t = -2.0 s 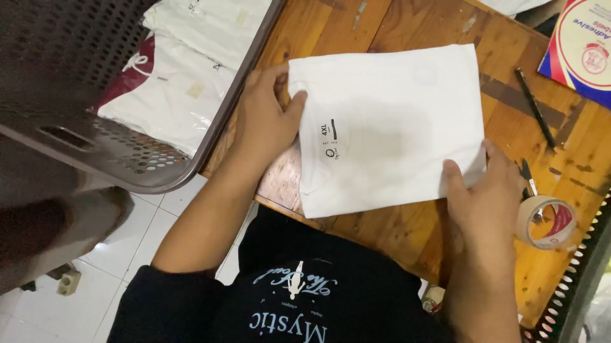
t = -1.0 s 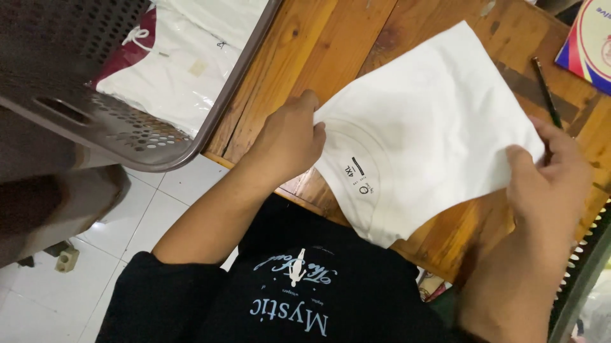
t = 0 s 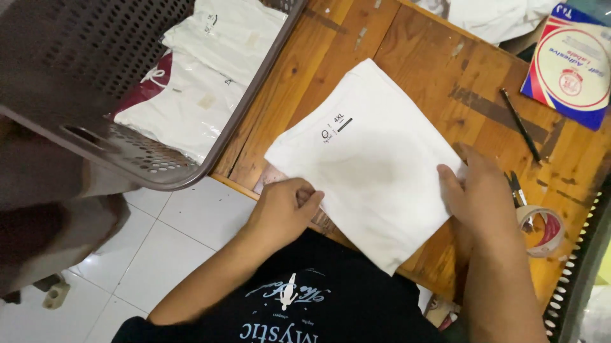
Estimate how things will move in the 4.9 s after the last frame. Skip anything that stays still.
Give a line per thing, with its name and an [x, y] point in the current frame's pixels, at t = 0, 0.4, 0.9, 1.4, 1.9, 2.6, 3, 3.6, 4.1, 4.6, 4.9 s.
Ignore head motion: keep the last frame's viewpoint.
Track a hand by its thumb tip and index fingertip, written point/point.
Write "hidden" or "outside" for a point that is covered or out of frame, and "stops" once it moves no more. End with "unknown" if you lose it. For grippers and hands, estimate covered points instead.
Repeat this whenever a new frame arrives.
folded white T-shirt: [368, 167] [389, 181] [384, 196] [390, 188] [396, 192] [394, 187] [392, 188] [394, 183] [400, 180] [399, 180] [394, 181]
left hand: [320, 195]/[314, 205] [329, 156]/[332, 133] [378, 96]/[363, 89] [385, 95]/[386, 101] [387, 95]/[399, 106] [386, 108]/[401, 100] [385, 106]/[396, 101] [378, 102]/[395, 96] [393, 105]/[397, 87] [390, 103]/[394, 87] [441, 131]/[460, 107]
right hand: [443, 168]/[455, 145] [430, 231]/[438, 217] [469, 144]/[482, 124] [477, 124]/[476, 124] [511, 128]/[508, 121] [496, 124]/[479, 117] [489, 122]/[474, 114] [484, 121]/[485, 112] [501, 121]/[498, 115] [498, 120]/[496, 116] [491, 120]/[489, 115]

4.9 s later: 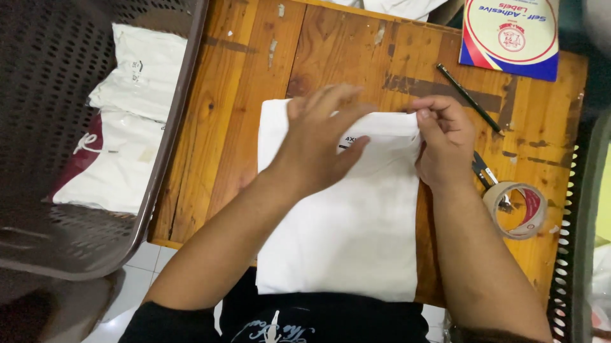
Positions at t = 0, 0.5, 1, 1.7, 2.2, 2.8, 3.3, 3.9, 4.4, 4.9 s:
folded white T-shirt: [339, 201] [334, 198] [338, 197] [359, 183] [355, 183] [364, 181] [355, 183] stops
small black thread snips: [485, 174] [485, 174] [485, 174] [485, 174] [485, 174] [485, 174] [473, 164] [442, 205] stops
left hand: [364, 140]/[373, 111] [377, 153]/[386, 132] [380, 167]/[387, 154] [397, 196]/[399, 187] [394, 185]/[398, 187] [385, 179]/[394, 176] [383, 178]/[396, 171] [395, 189]/[403, 179] [390, 176]/[401, 177] [393, 187]/[401, 180]
right hand: [420, 111]/[416, 106] [429, 112]/[427, 108] [395, 166]/[397, 149] [401, 203]/[405, 190] [404, 195]/[406, 190] [487, 170]/[502, 158] [459, 164]/[471, 144] [404, 195]/[403, 181] [405, 188]/[410, 181] [402, 191]/[410, 182]

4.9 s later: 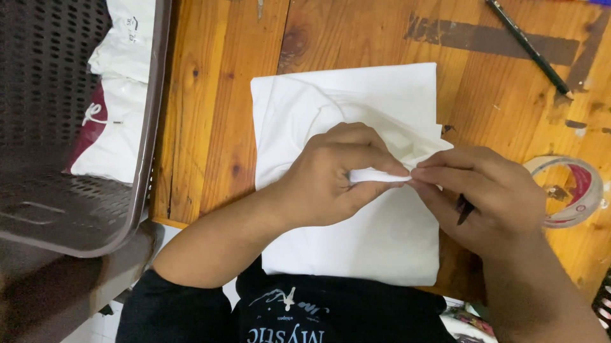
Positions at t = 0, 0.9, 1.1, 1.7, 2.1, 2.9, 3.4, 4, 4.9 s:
folded white T-shirt: [349, 174] [344, 169] [343, 168] [344, 166] [343, 169] [343, 168] stops
small black thread snips: [464, 208] [412, 179] [413, 178] [408, 173] [406, 176] [411, 178] [406, 177] [402, 178] [400, 178]
left hand: [397, 180]/[407, 174] [390, 172]/[395, 163] [386, 168]/[396, 161] [384, 166]/[396, 164] [388, 174]/[398, 166] [387, 175]/[396, 167] [387, 177]/[396, 168] [390, 182]/[396, 171] [391, 181]/[396, 173]

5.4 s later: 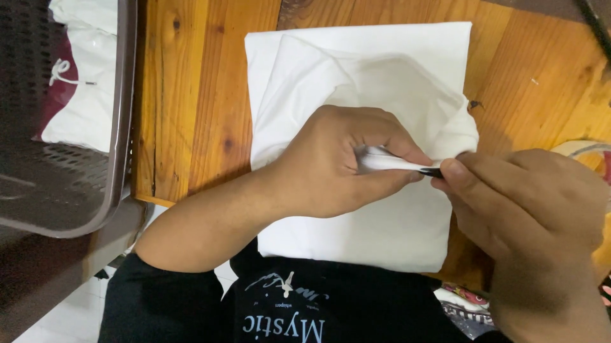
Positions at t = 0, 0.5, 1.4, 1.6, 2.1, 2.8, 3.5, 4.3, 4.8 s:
right hand: [440, 174]/[451, 162] [438, 173]/[450, 166] [437, 173]/[447, 169] [439, 176]/[450, 170] [438, 176]/[450, 172] [432, 173]/[444, 169] stops

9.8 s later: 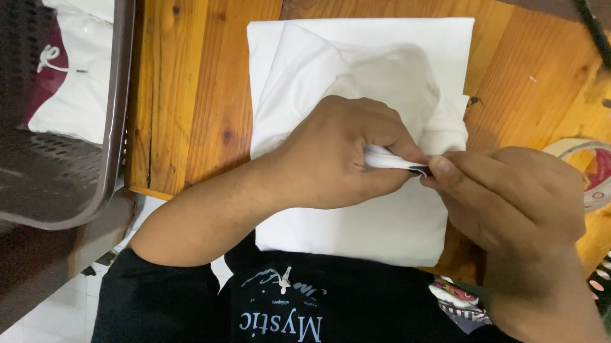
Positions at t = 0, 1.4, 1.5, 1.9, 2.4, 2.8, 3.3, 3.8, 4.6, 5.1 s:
small black thread snips: [423, 171] [423, 169] [422, 169] [422, 170] [421, 171] [419, 171] [447, 161] [448, 165] stops
left hand: [406, 167]/[426, 165] [404, 165]/[422, 162] [401, 165]/[423, 162] [403, 165]/[423, 163] [402, 167]/[423, 168] [402, 169]/[420, 169] [425, 162]/[436, 131] [420, 157]/[427, 156] [412, 152]/[428, 155] [415, 156]/[427, 156]
right hand: [425, 168]/[438, 161] [424, 172]/[438, 158] [423, 175]/[439, 160] [424, 171]/[441, 163] [424, 172]/[439, 162] [422, 172]/[437, 164] [451, 158]/[466, 152] [449, 166]/[465, 158] [451, 165]/[469, 156] [447, 166]/[464, 157]

